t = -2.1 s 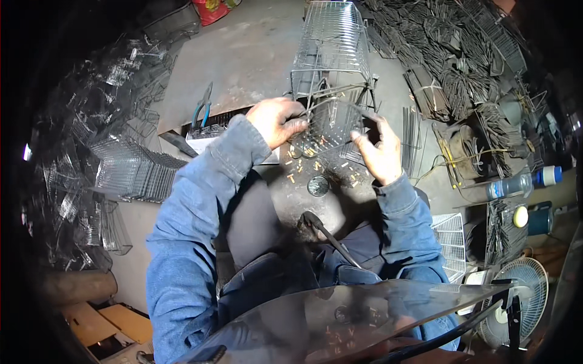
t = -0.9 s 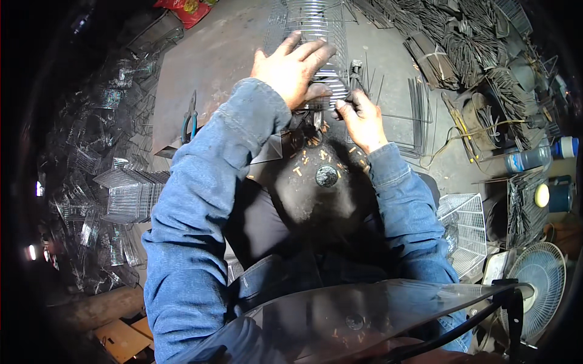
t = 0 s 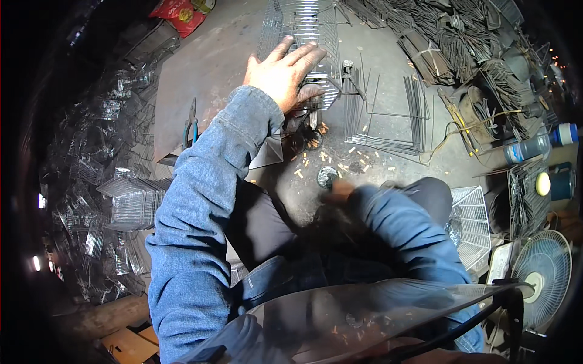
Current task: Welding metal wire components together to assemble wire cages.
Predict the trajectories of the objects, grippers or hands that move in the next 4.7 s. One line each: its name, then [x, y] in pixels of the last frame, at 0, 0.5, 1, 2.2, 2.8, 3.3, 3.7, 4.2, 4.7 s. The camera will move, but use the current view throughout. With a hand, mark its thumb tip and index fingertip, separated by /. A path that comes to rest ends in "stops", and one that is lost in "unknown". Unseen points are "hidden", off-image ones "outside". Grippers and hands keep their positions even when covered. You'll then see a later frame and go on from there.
small wire end panel: [317, 89] [322, 89] [323, 90] [319, 88] [319, 89] [322, 89] [320, 89] [318, 90] [356, 76]
welding torch: [341, 202] [402, 196] [421, 167] [404, 163] [407, 164] [415, 170] [404, 163] [404, 162] [438, 128]
left hand: [319, 93]/[324, 51] [323, 89]/[328, 47] [322, 87]/[329, 46] [317, 87]/[319, 49] [322, 88]/[323, 47] [322, 88]/[327, 39] [318, 90]/[317, 52] [328, 87]/[318, 40] [321, 103]/[369, 46]
right hand: [324, 197]/[334, 194] [407, 230]/[409, 189] [421, 184]/[416, 172] [401, 182]/[403, 165] [403, 183]/[402, 168] [408, 192]/[409, 167] [399, 186]/[399, 165] [397, 186]/[398, 162] [444, 136]/[433, 120]

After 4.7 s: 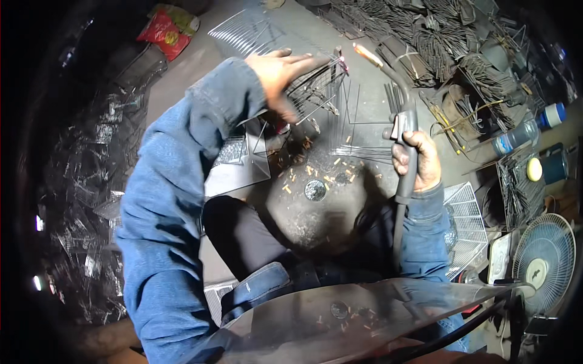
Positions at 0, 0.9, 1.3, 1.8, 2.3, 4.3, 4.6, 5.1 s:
long wire cage body: [266, 47] [260, 49] [261, 47] [259, 50] [257, 54] [274, 62] [268, 60] [283, 41]
small wire end panel: [317, 89] [338, 56] [336, 57] [334, 57] [332, 58] [317, 41] [307, 38] hidden
welding torch: [406, 127] [382, 119] [377, 116] [384, 115] [372, 130] [338, 248] stops
small wire end panel: hidden hidden hidden hidden hidden hidden [442, 235] [460, 167]
metal rod welding jig: [312, 91] [318, 75] [318, 74] [319, 76] [316, 74] [275, 85] [267, 85] [281, 90]
left hand: [286, 121]/[326, 58] [338, 59]/[335, 37] [334, 57]/[329, 39] [335, 59]/[334, 35] [326, 62]/[321, 36] [243, 62]/[239, 51] [248, 60]/[238, 47] [287, 69]/[280, 42]
right hand: [411, 134]/[399, 121] [374, 128]/[375, 120] [367, 128]/[368, 119] [375, 124]/[373, 118] [368, 134]/[362, 137] [426, 245]/[435, 255] [424, 244]/[427, 247] [478, 197]/[480, 191]

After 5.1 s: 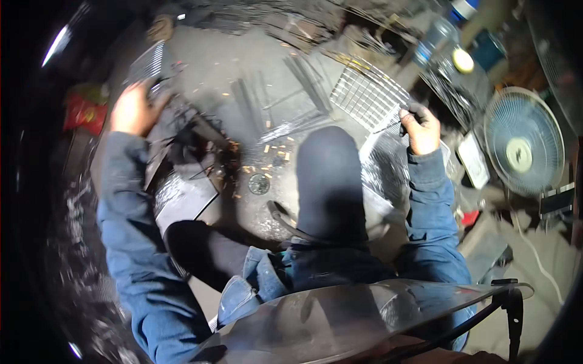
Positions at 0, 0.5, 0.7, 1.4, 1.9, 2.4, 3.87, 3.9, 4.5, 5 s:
long wire cage body: [150, 77] [125, 129] [125, 129] [149, 114] [144, 98] [144, 98] [147, 92] [147, 92] [153, 106] [156, 104]
welding torch: [293, 229] [293, 229] [293, 229] [293, 229] [293, 229] [288, 223] [204, 171] [204, 170] [236, 166] [237, 166]
small wire end panel: [369, 96] [201, 178] [192, 173] [184, 129] [187, 126] [175, 140] [171, 147] [171, 146] [166, 148] [167, 148]
metal rod welding jig: [173, 114] [142, 148] [142, 148] hidden hidden hidden hidden hidden hidden hidden
left hand: [168, 96]/[155, 77] [184, 177]/[183, 159] [164, 182]/[167, 166] [163, 142]/[158, 117] [183, 123]/[164, 95] [173, 136]/[154, 109] [165, 139]/[150, 114] [165, 139]/[149, 114] [165, 148]/[147, 114] unknown
right hand: [403, 113]/[403, 107] [232, 165]/[230, 141] [229, 150]/[228, 142] [211, 117]/[214, 113] [208, 121]/[212, 116] [273, 226]/[274, 214] [247, 175]/[239, 159] [247, 176]/[239, 160] [265, 170]/[261, 172] [264, 177]/[256, 176]

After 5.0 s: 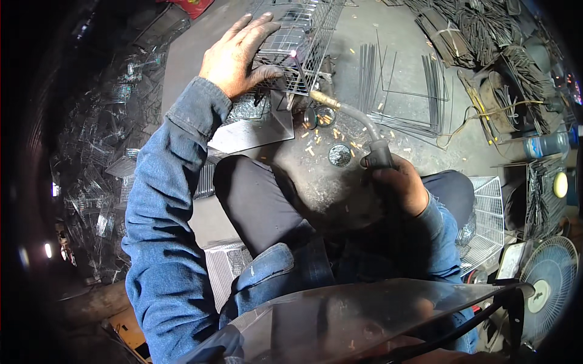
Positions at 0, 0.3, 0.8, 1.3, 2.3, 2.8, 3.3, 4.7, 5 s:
long wire cage body: [305, 19] [307, 19] [302, 20] [312, 9] [278, 6] [274, 8] [268, 4] outside outside
welding torch: [381, 158] [382, 158] [379, 160] [456, 111] [433, 93] [443, 91] [439, 112] [404, 134] [387, 135]
small wire end panel: [285, 73] [285, 73] [282, 72] [379, 35] [388, 24] [391, 20] [387, 14] [411, 6] [506, 14]
metal rod welding jig: hidden hidden hidden [333, 43] [354, 40] [353, 41] [349, 37] [314, 41] [314, 41]
right hand: [379, 174]/[367, 165] [381, 174]/[367, 165] [376, 181]/[366, 164] [444, 115]/[437, 108] [419, 108]/[423, 101] [432, 108]/[432, 103] [429, 131]/[428, 122] [401, 127]/[395, 122] [394, 119]/[389, 121]

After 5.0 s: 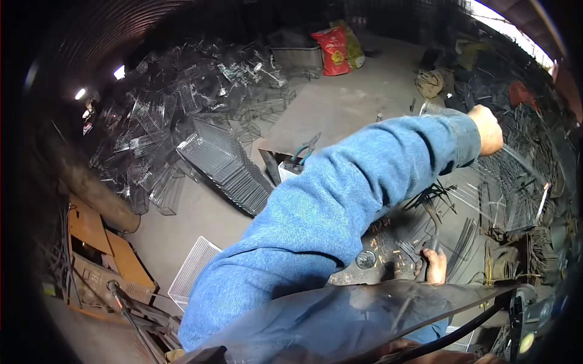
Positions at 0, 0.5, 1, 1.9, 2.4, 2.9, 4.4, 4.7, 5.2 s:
long wire cage body: [492, 168] [477, 132] [220, 11] hidden hidden hidden hidden hidden hidden
welding torch: [430, 250] [434, 242] [440, 259] [447, 288] [363, 292] [359, 302] stops
small wire end panel: [530, 202] [538, 143] hidden hidden hidden hidden hidden hidden hidden
long wire cage body: hidden hidden hidden [226, 152] [301, 83] [434, 136] [436, 144] [456, 143] [436, 154]
metal rod welding jig: [428, 196] [428, 196] [428, 196] [428, 196] [428, 196] [428, 196] [399, 184] [426, 187] [420, 180]
left hand: [487, 145]/[486, 144] [432, 85]/[429, 81] [170, 24]/[142, 40] [211, 166]/[211, 163] [201, 75]/[218, 70] [383, 109]/[385, 112] [220, 285]/[214, 283] [256, 280]/[256, 277] [341, 253]/[342, 250]
right hand: [431, 249]/[426, 249] [433, 245]/[428, 246] [431, 239]/[428, 240] [455, 273]/[448, 275] [371, 283]/[379, 272] [507, 166]/[499, 173] [447, 209]/[449, 205] [463, 214]/[470, 211] [442, 214]/[446, 214]

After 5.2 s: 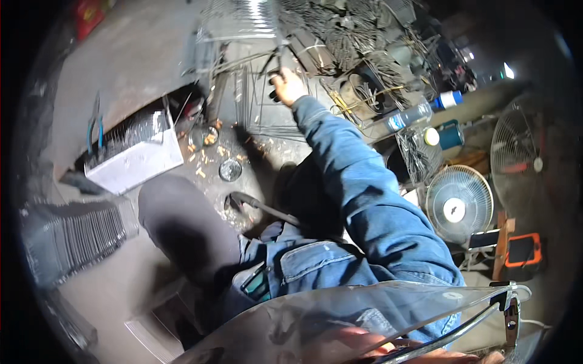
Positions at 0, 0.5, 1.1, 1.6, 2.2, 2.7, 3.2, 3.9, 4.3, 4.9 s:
welding torch: [271, 211] [271, 211] [271, 211] [271, 211] [271, 211] [271, 211] [271, 211] [352, 123] [327, 121] [324, 121]
long wire cage body: [239, 23] [241, 20] [258, 15] [258, 15] [237, 13] [238, 14] [235, 11] [237, 18] [242, 16] [242, 15]
small wire end panel: hidden hidden [227, 151] [234, 72] stops
metal rod welding jig: [235, 56] [245, 58] [256, 51] [256, 51] hidden hidden hidden hidden hidden hidden
left hand: [201, 191]/[199, 187] [125, 296]/[121, 290] [219, 132]/[209, 126] [234, 69]/[238, 12] [239, 71]/[246, 30] [240, 72]/[246, 30] [234, 70]/[241, 31] [233, 65]/[243, 28] [230, 66]/[241, 30] [231, 67]/[232, 31]
right hand: [271, 77]/[275, 76] [291, 84]/[297, 76] [270, 112]/[273, 85] [258, 83]/[259, 78] [252, 80]/[251, 76] [248, 82]/[248, 79] [230, 141]/[237, 135] [355, 143]/[341, 120] [331, 135]/[321, 131] [328, 134]/[311, 127]

